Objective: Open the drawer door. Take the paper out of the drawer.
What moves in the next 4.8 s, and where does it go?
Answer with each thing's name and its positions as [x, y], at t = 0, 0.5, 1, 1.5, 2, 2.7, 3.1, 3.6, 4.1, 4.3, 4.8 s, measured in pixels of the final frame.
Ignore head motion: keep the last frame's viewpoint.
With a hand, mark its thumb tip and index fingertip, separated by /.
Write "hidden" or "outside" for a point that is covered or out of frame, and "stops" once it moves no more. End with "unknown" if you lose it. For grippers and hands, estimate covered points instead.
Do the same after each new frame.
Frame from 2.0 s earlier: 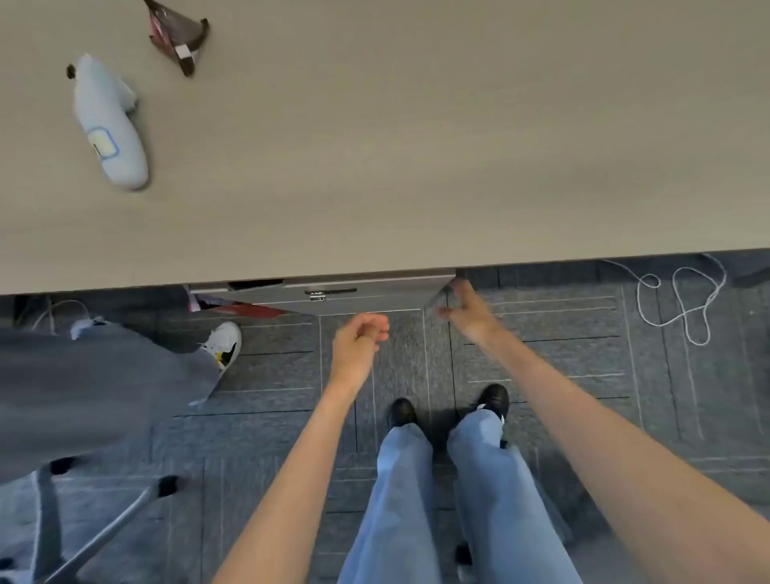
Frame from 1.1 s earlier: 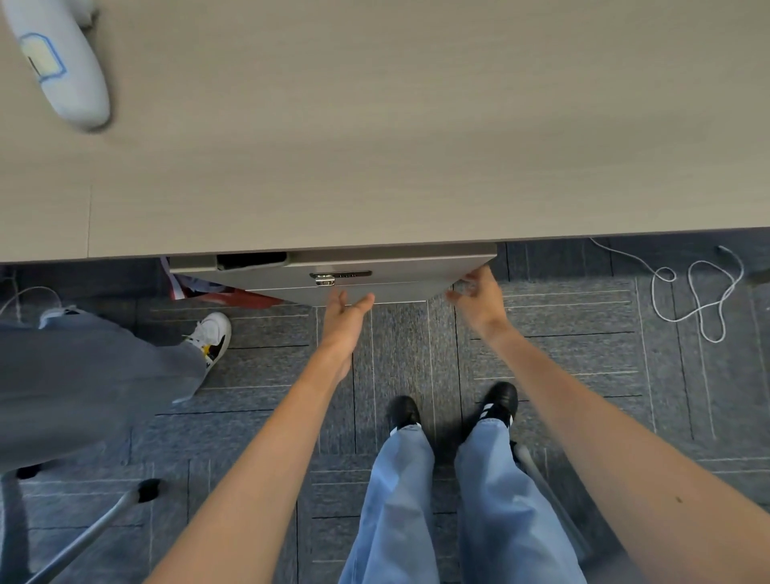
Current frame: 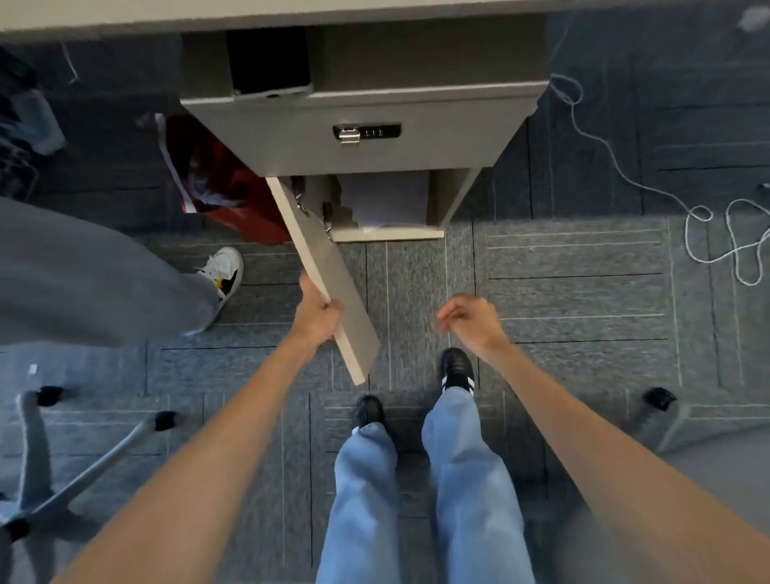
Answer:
beige cabinet door: [327, 279] [295, 277] [273, 251] stops
left hand: [336, 301]/[314, 268] [263, 328]/[245, 277] [329, 289]/[338, 264] [366, 222]/[371, 218] [364, 212]/[348, 198] [358, 208]/[335, 191] [357, 202]/[349, 202] [368, 198]/[370, 200] [364, 199]/[367, 194] [361, 202]/[356, 194] [357, 217]/[352, 207]
right hand: [454, 325]/[440, 323] [393, 333]/[377, 335] [399, 297]/[385, 297] [415, 226]/[405, 223] [414, 212]/[428, 195] [405, 197]/[425, 182] [409, 199]/[428, 187] [410, 208]/[423, 188] [412, 207]/[424, 187] [402, 211]/[424, 188] [406, 209]/[411, 199]

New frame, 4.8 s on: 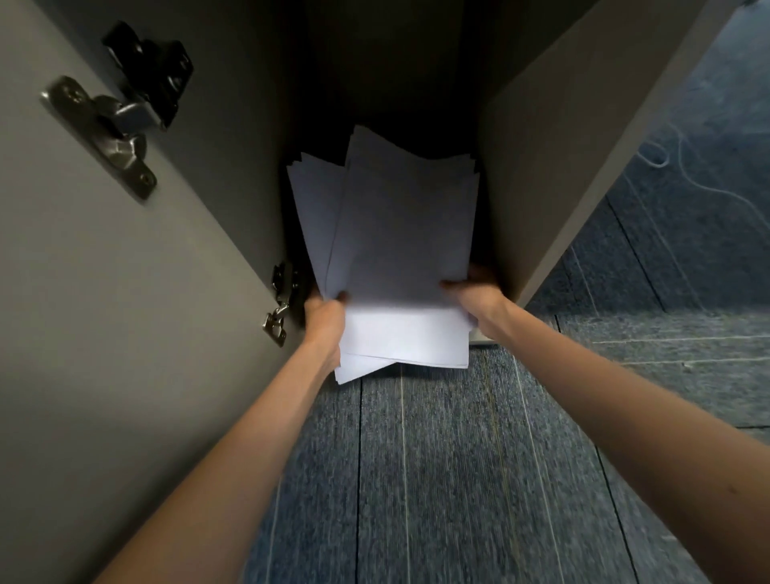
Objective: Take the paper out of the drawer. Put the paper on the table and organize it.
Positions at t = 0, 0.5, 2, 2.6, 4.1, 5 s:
stack of white paper: [391, 259] [404, 279] hidden hidden hidden hidden
left hand: [348, 298]/[340, 285] [318, 352]/[315, 317] unknown
right hand: [439, 285]/[446, 273] [509, 308]/[501, 277] unknown

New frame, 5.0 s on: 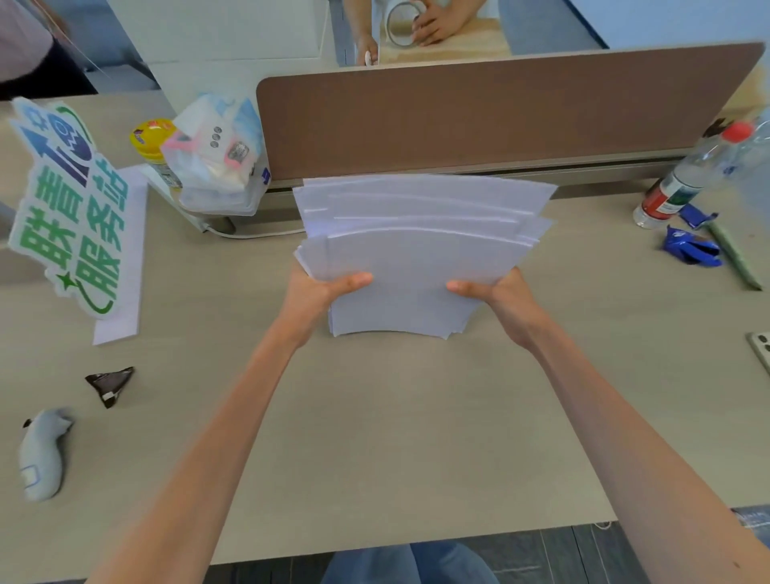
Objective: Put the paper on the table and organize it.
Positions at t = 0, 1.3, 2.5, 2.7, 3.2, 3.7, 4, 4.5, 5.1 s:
stack of white paper: [415, 259] [399, 283] [394, 300] [365, 323] [341, 337] [348, 335] [349, 336] [346, 326] [343, 324]
left hand: [371, 281]/[355, 246] [352, 256]/[352, 247] [356, 270]/[358, 256] [333, 273]/[333, 259] [314, 283]/[311, 280] [298, 274]/[292, 277] [299, 275]/[287, 271] [279, 326]/[282, 327] [280, 370]/[286, 359]
right hand: [451, 288]/[455, 255] [437, 275]/[437, 253] [426, 259]/[422, 237] [389, 265]/[389, 256] [376, 276]/[373, 281] [383, 274]/[383, 271] [385, 273]/[391, 267] [400, 319]/[399, 316] [383, 356]/[389, 344]

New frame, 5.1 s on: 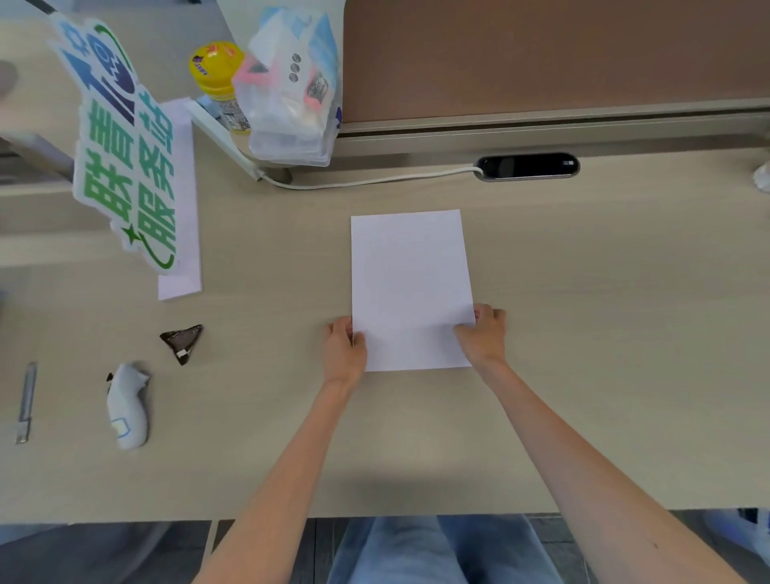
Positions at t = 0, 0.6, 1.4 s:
left hand: [354, 337]/[357, 325] [393, 274]/[394, 238] [394, 281]/[391, 253]
right hand: [463, 328]/[467, 314] [441, 276]/[444, 251] [424, 278]/[428, 250]

